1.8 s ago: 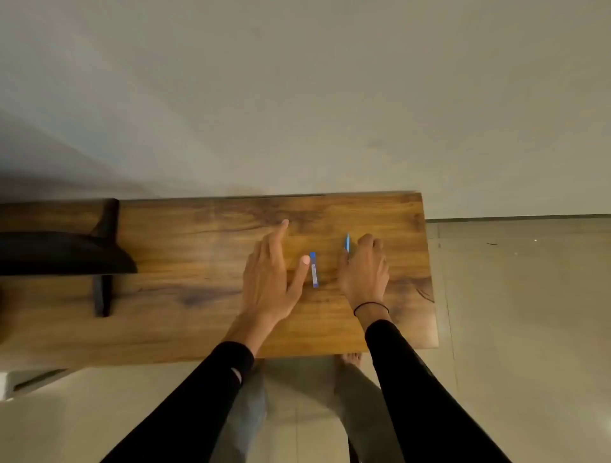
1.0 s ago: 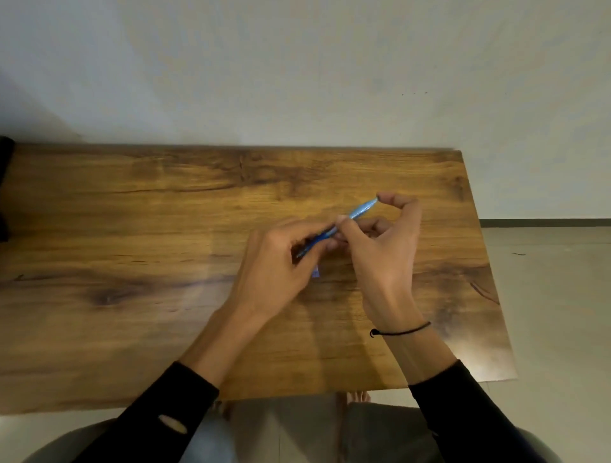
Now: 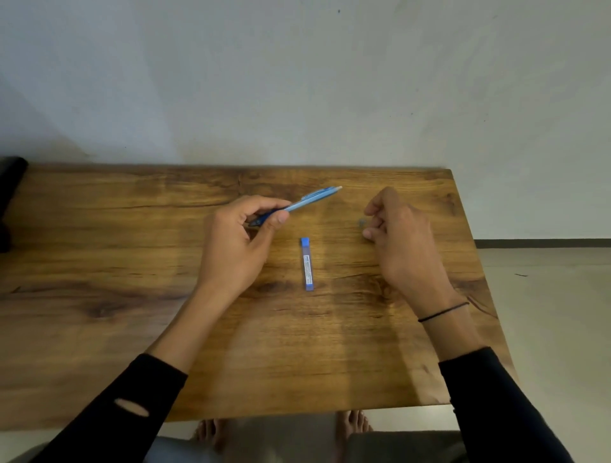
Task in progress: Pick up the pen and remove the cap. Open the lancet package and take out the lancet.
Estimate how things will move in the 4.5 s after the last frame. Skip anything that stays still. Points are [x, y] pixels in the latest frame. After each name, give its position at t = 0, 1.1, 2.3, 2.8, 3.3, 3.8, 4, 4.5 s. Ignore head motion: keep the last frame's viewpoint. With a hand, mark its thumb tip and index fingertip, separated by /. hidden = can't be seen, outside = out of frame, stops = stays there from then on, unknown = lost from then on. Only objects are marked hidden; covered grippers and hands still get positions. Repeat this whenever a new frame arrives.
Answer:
blue mechanical pencil: [293, 206] [288, 213] [322, 221] stops
translucent pencil lead case: [307, 266] [307, 266] [299, 260] [303, 252] [300, 229] [311, 221] [317, 224] [328, 238]
blue lead case cap: [305, 242] [305, 242] [312, 244] [334, 233] [341, 259] stops
tiny white pencil eraser: [339, 188] [369, 240] [373, 243] stops
left hand: [284, 212]/[289, 201] [281, 215]/[283, 206] [305, 250]/[300, 256] [321, 237]/[323, 232] [306, 221]/[309, 222] [324, 212]/[312, 208] [333, 217]/[312, 200] [230, 191]/[325, 192]
right hand: [379, 234]/[370, 215] [365, 235]/[372, 234] [369, 221]/[370, 213] [343, 230]/[342, 228] [344, 250]/[347, 252] [321, 211]/[320, 217] [335, 202]/[321, 218] [315, 236]/[309, 241]

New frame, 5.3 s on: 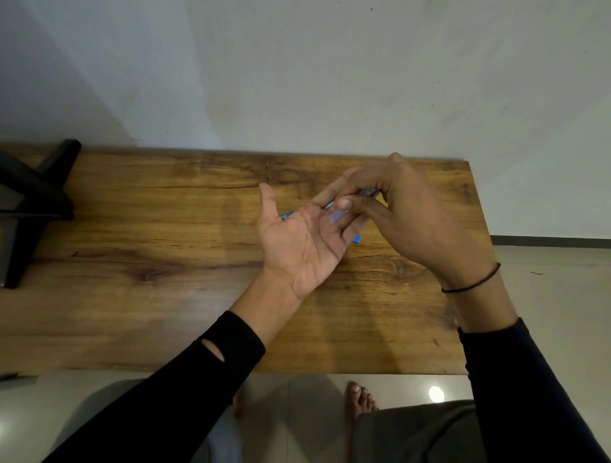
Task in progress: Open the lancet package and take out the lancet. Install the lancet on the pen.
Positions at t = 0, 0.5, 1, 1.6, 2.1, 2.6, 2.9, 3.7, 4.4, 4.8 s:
blue mechanical pencil: [290, 215] [290, 215] [290, 215] [290, 215] [290, 215] [290, 215] [290, 215] [357, 183] [365, 189] [365, 190]
translucent pencil lead case: [355, 202] [371, 189] [371, 252] [369, 262] stops
thin pencil lead: hidden [324, 236] [306, 226] [310, 229] [332, 212] [357, 194] [373, 182] [386, 152] [386, 159] [381, 163]
left hand: [269, 180]/[362, 184] [267, 175]/[361, 178] [248, 163]/[342, 161] [252, 163]/[345, 163] [259, 166]/[350, 178] [271, 167]/[360, 185] [330, 173]/[329, 170] [352, 193]/[351, 185] [364, 195]/[358, 191] [365, 194]/[358, 189]
right hand: [342, 204]/[332, 208] [362, 184]/[353, 187] [374, 248]/[368, 250] [369, 254]/[373, 248] [338, 216]/[325, 220] [330, 225]/[326, 227] [376, 171]/[382, 169] [403, 146]/[402, 147] [401, 145]/[402, 146] [390, 157]/[395, 152]

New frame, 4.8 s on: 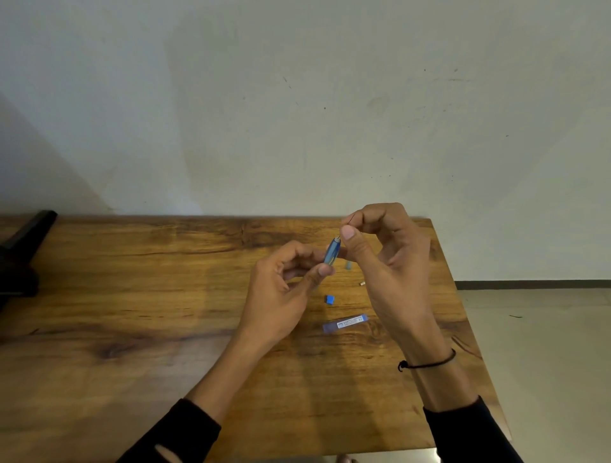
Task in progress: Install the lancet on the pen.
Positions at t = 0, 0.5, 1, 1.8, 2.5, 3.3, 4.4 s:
blue mechanical pencil: [329, 259] [323, 256] [320, 255] [326, 259] [326, 265] [320, 261] [307, 244]
tiny white pencil eraser: [363, 284] [363, 284] [357, 263] [341, 241] [353, 258] [347, 254] [311, 211]
left hand: [330, 262]/[324, 256] [325, 258]/[319, 252] [322, 257]/[317, 250] [323, 264]/[321, 259] [317, 270]/[319, 261] [307, 264]/[311, 258] [305, 248]/[302, 243]
right hand: [348, 230]/[352, 226] [370, 270]/[365, 271] [361, 262]/[362, 261] [346, 240]/[360, 215] [354, 260]/[367, 233] [354, 253]/[352, 238] [354, 261]/[353, 259]

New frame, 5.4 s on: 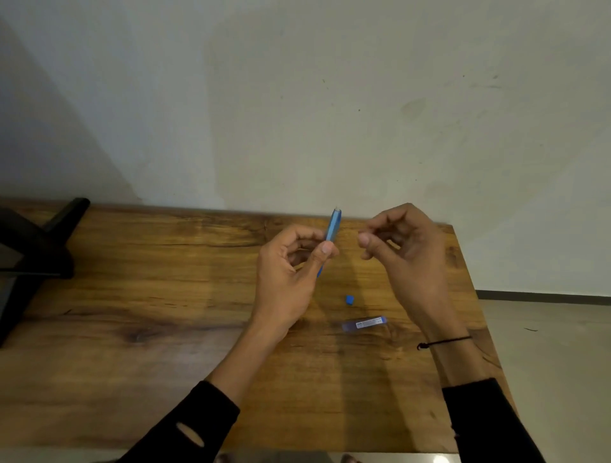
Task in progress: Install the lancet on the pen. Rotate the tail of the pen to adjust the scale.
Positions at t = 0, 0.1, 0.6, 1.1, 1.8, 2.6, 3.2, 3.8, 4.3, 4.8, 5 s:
blue mechanical pencil: [328, 239] [333, 240] [347, 250] [347, 261] [361, 226] outside hidden outside outside outside outside
translucent pencil end cap: [361, 232] [366, 223] [374, 223] [377, 243] [386, 186] hidden hidden hidden hidden hidden hidden
tiny white pencil eraser: [338, 208] [344, 213] [365, 226] hidden hidden hidden hidden hidden hidden hidden hidden
left hand: [327, 242]/[326, 236] [331, 245]/[330, 238] [344, 257]/[342, 250] [341, 265]/[344, 258] [354, 240]/[347, 234] [325, 124]/[343, 151] [339, 130]/[359, 149] [343, 136]/[359, 154] [346, 142]/[361, 154] stops
right hand: [362, 235]/[373, 225] [370, 227]/[381, 217] [372, 227]/[387, 198] [376, 245]/[379, 213] [375, 206]/[362, 211] unknown

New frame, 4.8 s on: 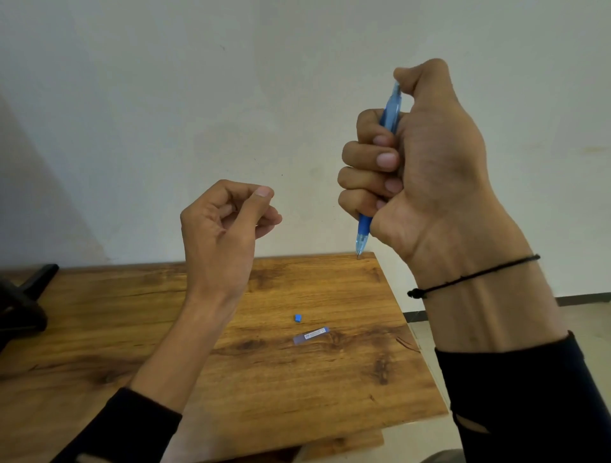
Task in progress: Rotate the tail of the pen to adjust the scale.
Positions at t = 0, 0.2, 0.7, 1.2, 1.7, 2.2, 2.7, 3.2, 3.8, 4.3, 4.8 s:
translucent pencil end cap: [398, 87] [399, 96] [397, 100] [401, 98] [400, 105] [398, 106] [418, 101] [418, 97] [404, 86] stops
left hand: [259, 192]/[267, 198] [258, 192]/[268, 196] [258, 192]/[267, 198] [261, 194]/[269, 199] [262, 195]/[271, 200] [263, 196]/[271, 200] [265, 201]/[273, 201] stops
right hand: [393, 81]/[400, 139] [395, 85]/[404, 139] [394, 92]/[403, 145] [397, 91]/[402, 145] [397, 95]/[403, 147] [395, 96]/[401, 149] [413, 95]/[412, 144] [413, 92]/[412, 142] [401, 76]/[406, 140] [406, 77]/[406, 142] [403, 82]/[402, 145]

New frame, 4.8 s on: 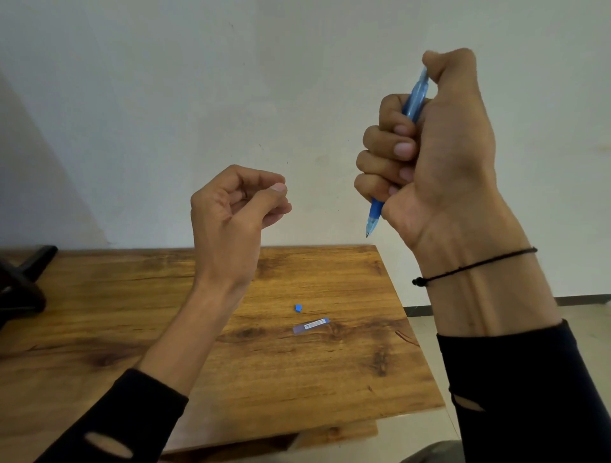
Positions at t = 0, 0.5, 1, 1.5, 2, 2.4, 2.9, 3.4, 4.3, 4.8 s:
blue mechanical pencil: [395, 153] [394, 162] [394, 162] [395, 162] [396, 161] [397, 161] [395, 163] [398, 164] [399, 165] [398, 169]
translucent pencil end cap: [424, 73] [425, 87] [426, 88] [429, 88] [431, 86] [433, 88] [429, 89] [433, 92] [436, 95] [436, 104]
left hand: [274, 189]/[280, 185] [276, 190]/[283, 187] [277, 192]/[282, 186] [279, 194]/[283, 187] [280, 195]/[284, 188] [280, 195]/[284, 189] [282, 195]/[284, 189] [282, 196]/[285, 190] [273, 202]/[245, 246] [275, 205]/[245, 238]
right hand: [422, 64]/[420, 130] [420, 78]/[421, 133] [419, 79]/[421, 133] [423, 80]/[422, 134] [424, 80]/[421, 134] [427, 80]/[422, 136] [425, 82]/[421, 138] [427, 86]/[424, 139] [435, 88]/[423, 141] [429, 98]/[425, 146]

